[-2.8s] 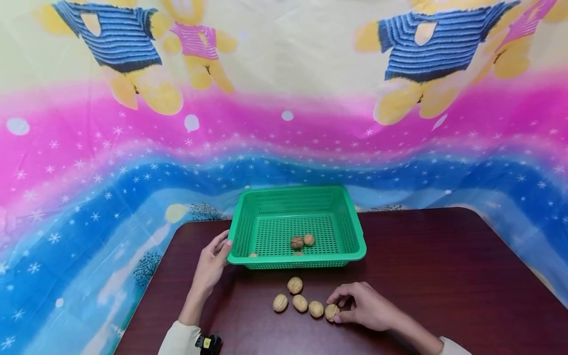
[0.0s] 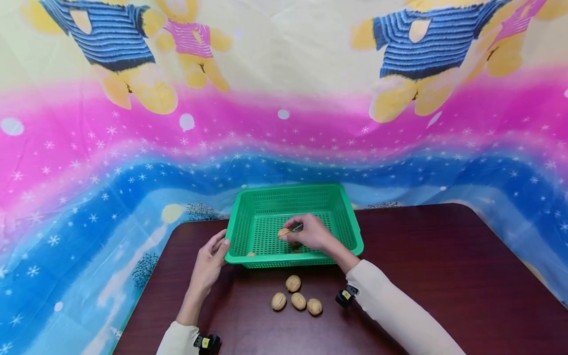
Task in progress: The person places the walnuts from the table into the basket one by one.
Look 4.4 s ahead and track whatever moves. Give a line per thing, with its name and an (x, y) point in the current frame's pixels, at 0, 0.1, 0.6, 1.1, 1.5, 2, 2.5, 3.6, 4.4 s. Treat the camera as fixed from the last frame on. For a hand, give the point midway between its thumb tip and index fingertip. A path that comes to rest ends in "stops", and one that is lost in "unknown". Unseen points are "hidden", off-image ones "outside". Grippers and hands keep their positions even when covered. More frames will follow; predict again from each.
right hand: (284, 236) (283, 236) (282, 236) (284, 233) (289, 230) (297, 244) (306, 268) (319, 299) (313, 306)

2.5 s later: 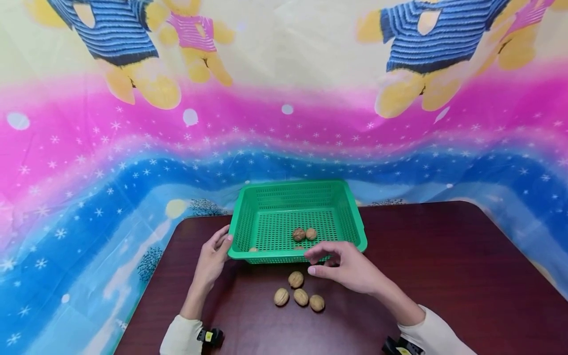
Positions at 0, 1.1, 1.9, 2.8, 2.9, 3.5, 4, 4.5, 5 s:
light brown walnut: (317, 303) (317, 303) (316, 302) (315, 290) (316, 286) (322, 249) (315, 231) (309, 228) (310, 233)
right hand: (309, 265) (322, 296) (316, 303) (317, 291) (316, 289) (323, 251) (317, 232) (312, 228) (311, 232)

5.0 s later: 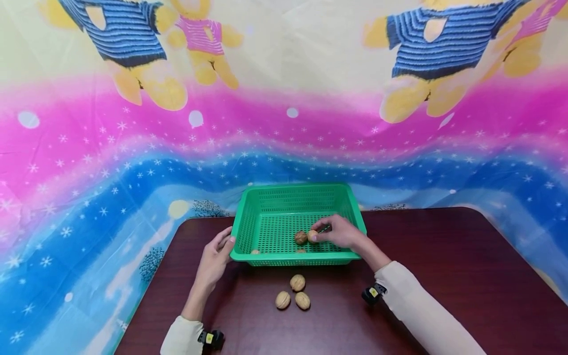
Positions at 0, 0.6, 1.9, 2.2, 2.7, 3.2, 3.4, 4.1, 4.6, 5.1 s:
light brown walnut: (303, 300) (303, 300) (303, 300) (303, 300) (301, 300) (300, 302) (300, 304) (297, 304) (297, 281) (294, 240)
right hand: (314, 235) (314, 233) (308, 259) (300, 283) (300, 299) (300, 304) (301, 306) (298, 305) (298, 281) (296, 242)

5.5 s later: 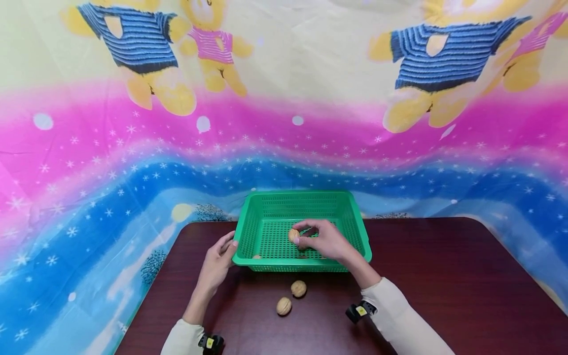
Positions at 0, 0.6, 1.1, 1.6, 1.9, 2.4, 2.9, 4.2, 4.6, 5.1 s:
light brown walnut: (294, 236) (290, 232) (291, 235) (292, 239) (293, 249) stops
right hand: (295, 236) (290, 233) (291, 235) (293, 236) (293, 234) (296, 232) (301, 236) (294, 290) (286, 299) (283, 304)

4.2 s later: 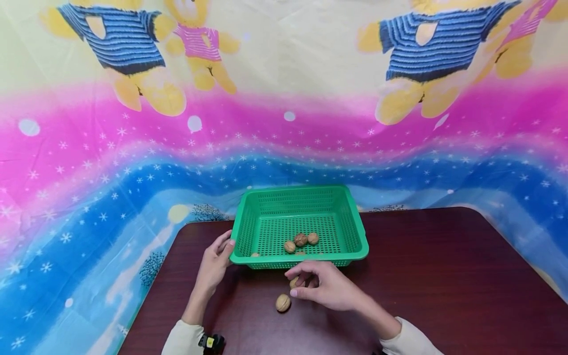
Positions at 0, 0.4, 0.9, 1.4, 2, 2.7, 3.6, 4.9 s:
light brown walnut: (282, 303) (282, 303) (281, 303) (282, 311) (280, 308) (285, 278) (310, 236) (310, 239)
right hand: (291, 287) (283, 296) (280, 301) (281, 315) (280, 310) (287, 279) (312, 236) (313, 233)

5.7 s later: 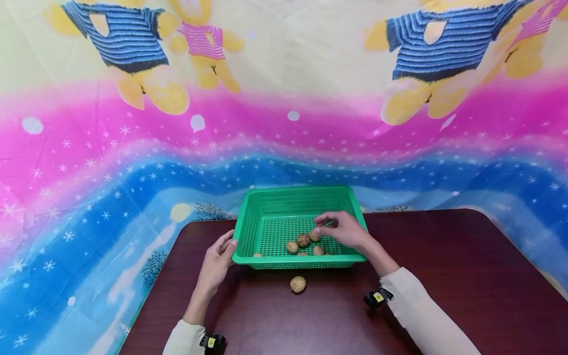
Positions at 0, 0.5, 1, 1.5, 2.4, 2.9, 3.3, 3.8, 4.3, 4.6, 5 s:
light brown walnut: (297, 284) (297, 284) (297, 284) (297, 284) (296, 288) (295, 294) (295, 301) (296, 302) (293, 290) (293, 283) (300, 261)
right hand: (318, 228) (320, 230) (318, 239) (311, 260) (300, 288) (297, 296) (296, 301) (296, 302) (295, 291) (295, 282) (303, 261)

